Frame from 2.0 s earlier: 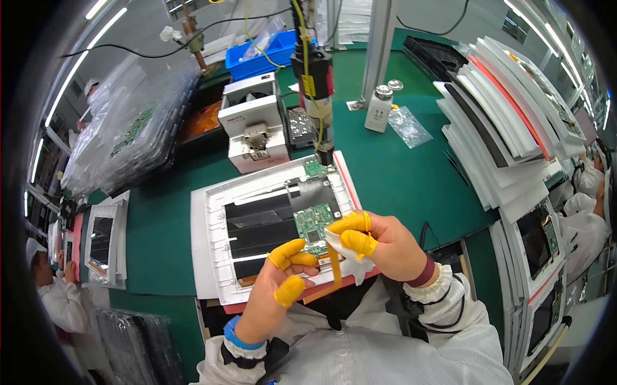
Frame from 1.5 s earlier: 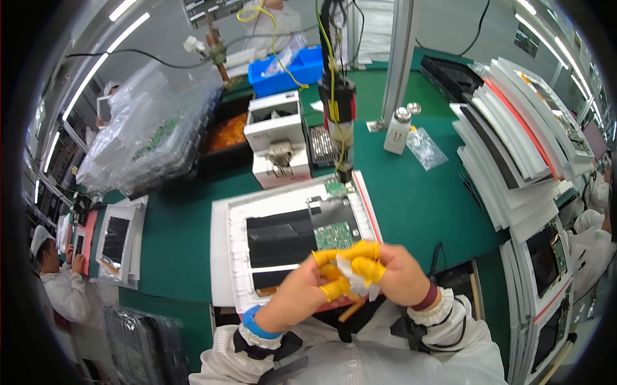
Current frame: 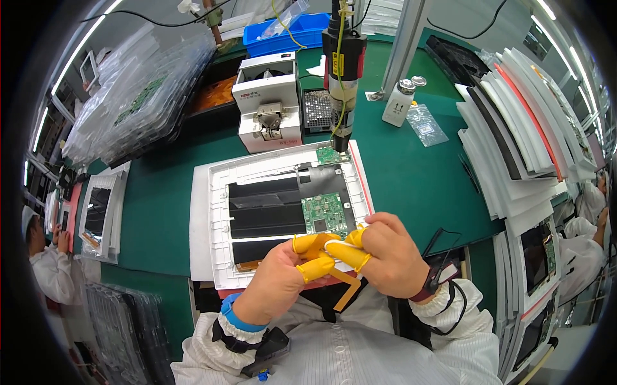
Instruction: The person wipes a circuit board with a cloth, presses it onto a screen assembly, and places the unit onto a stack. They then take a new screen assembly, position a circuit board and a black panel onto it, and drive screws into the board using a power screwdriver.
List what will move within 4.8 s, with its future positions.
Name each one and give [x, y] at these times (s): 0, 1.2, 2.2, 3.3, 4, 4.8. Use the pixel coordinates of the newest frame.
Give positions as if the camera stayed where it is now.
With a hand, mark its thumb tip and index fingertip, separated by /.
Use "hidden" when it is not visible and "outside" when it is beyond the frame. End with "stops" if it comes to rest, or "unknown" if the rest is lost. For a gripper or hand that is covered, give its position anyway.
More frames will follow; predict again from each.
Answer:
orange flexible circuit cable: [351, 283] [323, 295] [331, 213] [312, 190] [296, 187] [300, 193]
white wiping cloth: [345, 244] [423, 158] stops
left hand: [331, 259]/[335, 241] [334, 318]/[333, 314] [298, 273]/[295, 241] [288, 204]/[287, 206] [279, 201]/[281, 203] [290, 203]/[293, 208]
right hand: [354, 268]/[342, 252] [330, 281]/[301, 273] [353, 221]/[353, 215] [338, 185]/[337, 169] [335, 173]/[333, 160] [317, 183]/[315, 185]

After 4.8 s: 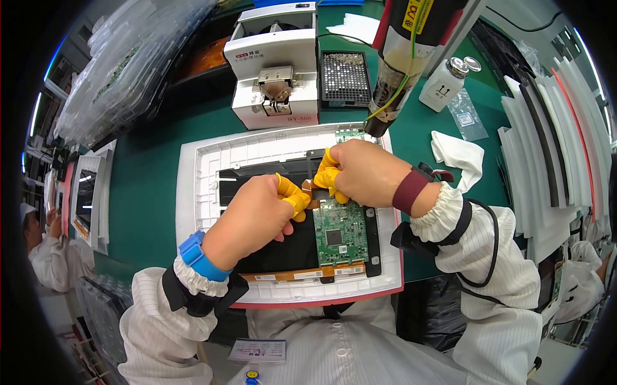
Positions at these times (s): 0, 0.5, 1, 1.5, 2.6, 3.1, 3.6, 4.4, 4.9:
orange flexible circuit cable: [311, 186] [319, 188] [331, 190] stops
left hand: [299, 200]/[302, 204] [294, 208]/[298, 213] [298, 204]/[300, 215] [298, 205]/[299, 215] [300, 211]/[301, 218] [301, 212]/[302, 216] [299, 212]/[301, 216] [297, 210]/[303, 214] [295, 214]/[297, 217]
right hand: [334, 176]/[331, 175] [343, 188]/[341, 180] [356, 209]/[354, 200] [354, 213]/[354, 204] [356, 227]/[360, 222] [362, 231]/[361, 223] [363, 231]/[351, 223] [382, 214]/[378, 207] [377, 219]/[375, 215]

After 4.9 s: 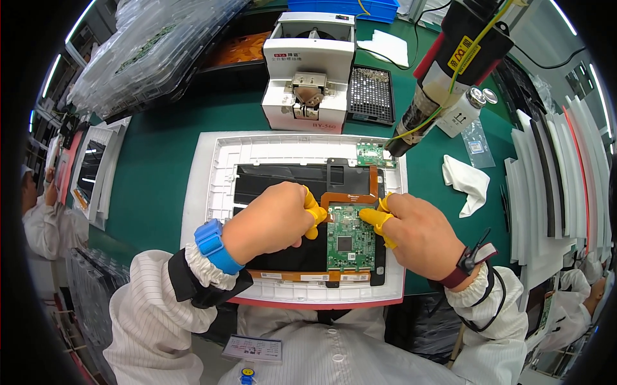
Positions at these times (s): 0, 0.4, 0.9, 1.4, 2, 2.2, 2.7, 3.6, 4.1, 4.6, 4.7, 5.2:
left hand: [310, 217]/[310, 221] [308, 216]/[308, 218] [343, 169]/[343, 161] [354, 183]/[349, 182] [355, 184]/[349, 189] [356, 186]/[346, 189] [339, 195]/[340, 188] [339, 200]/[335, 192] [341, 199]/[335, 192] [323, 210]/[331, 193] [322, 211]/[332, 193] [335, 198]/[334, 192]
right hand: [387, 232]/[386, 227] [394, 233]/[392, 224] [394, 207]/[403, 201] [388, 209]/[394, 203] [376, 209]/[384, 201] [380, 208]/[386, 199] [377, 214]/[381, 201] [373, 213]/[380, 200] stops

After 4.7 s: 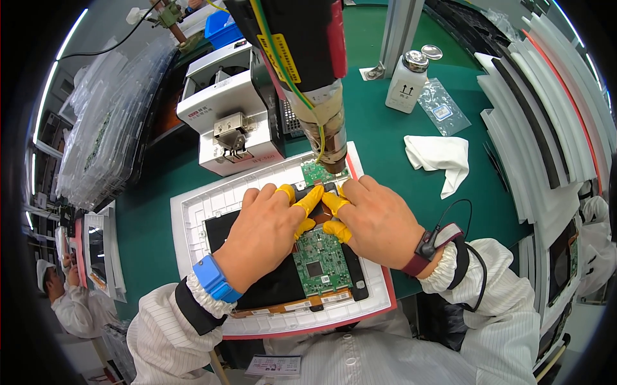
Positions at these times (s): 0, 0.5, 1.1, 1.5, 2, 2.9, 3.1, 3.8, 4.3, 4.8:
red foam sheet: [310, 332] [310, 332] [310, 332] [310, 332] [310, 332] [310, 332] [310, 332] [310, 332] [310, 332] [296, 331]
left hand: [292, 238]/[295, 219] [297, 224]/[296, 218] [302, 224]/[297, 216] [293, 227]/[295, 220] [297, 224]/[297, 219] [293, 232]/[296, 220] [295, 225]/[299, 216] [227, 240]/[224, 209] [186, 286]/[185, 269] [189, 289]/[196, 269]
right hand: [337, 228]/[344, 213] [338, 227]/[347, 214] [340, 233]/[348, 217] [343, 233]/[349, 217] [335, 215]/[345, 200] [345, 207]/[345, 196] [351, 213]/[356, 200] [413, 252]/[419, 233] [389, 228]/[396, 206] [370, 234]/[380, 214]

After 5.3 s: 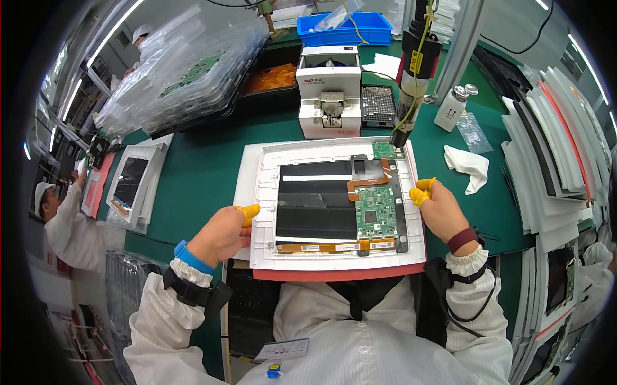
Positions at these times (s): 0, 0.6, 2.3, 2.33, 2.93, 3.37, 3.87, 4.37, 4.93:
orange flexible circuit cable: [369, 182] [367, 198] [601, 254] [607, 249] hidden hidden hidden [606, 140] hidden
white screen assembly with green circuit boards: [337, 206] [335, 222] [559, 246] [569, 236] hidden [594, 100] [591, 112] [587, 116] [590, 121]
red foam sheet: [339, 274] [334, 298] [502, 345] [517, 330] hidden [591, 109] [587, 119] [582, 127] [585, 132]
left hand: [244, 213]/[252, 210] [237, 212]/[249, 214] [347, 239]/[357, 239] [348, 241]/[357, 238] [345, 245]/[348, 241] [343, 247]/[347, 245] [339, 245]/[344, 245] [338, 245]/[344, 242] [336, 242]/[342, 240]
right hand: [421, 194]/[419, 187] [409, 214]/[406, 214] unknown

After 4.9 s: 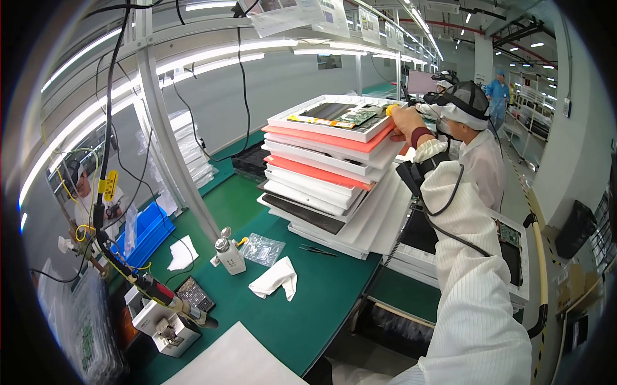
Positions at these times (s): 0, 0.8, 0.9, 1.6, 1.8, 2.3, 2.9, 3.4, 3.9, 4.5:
right hand: [392, 107]/[389, 117] [404, 113]/[402, 123] [410, 112]/[407, 119] [293, 367]/[286, 365] [288, 358]/[284, 357] [297, 334]/[290, 331] [300, 336]/[296, 333] [298, 339]/[293, 336] [300, 335]/[296, 332] outside

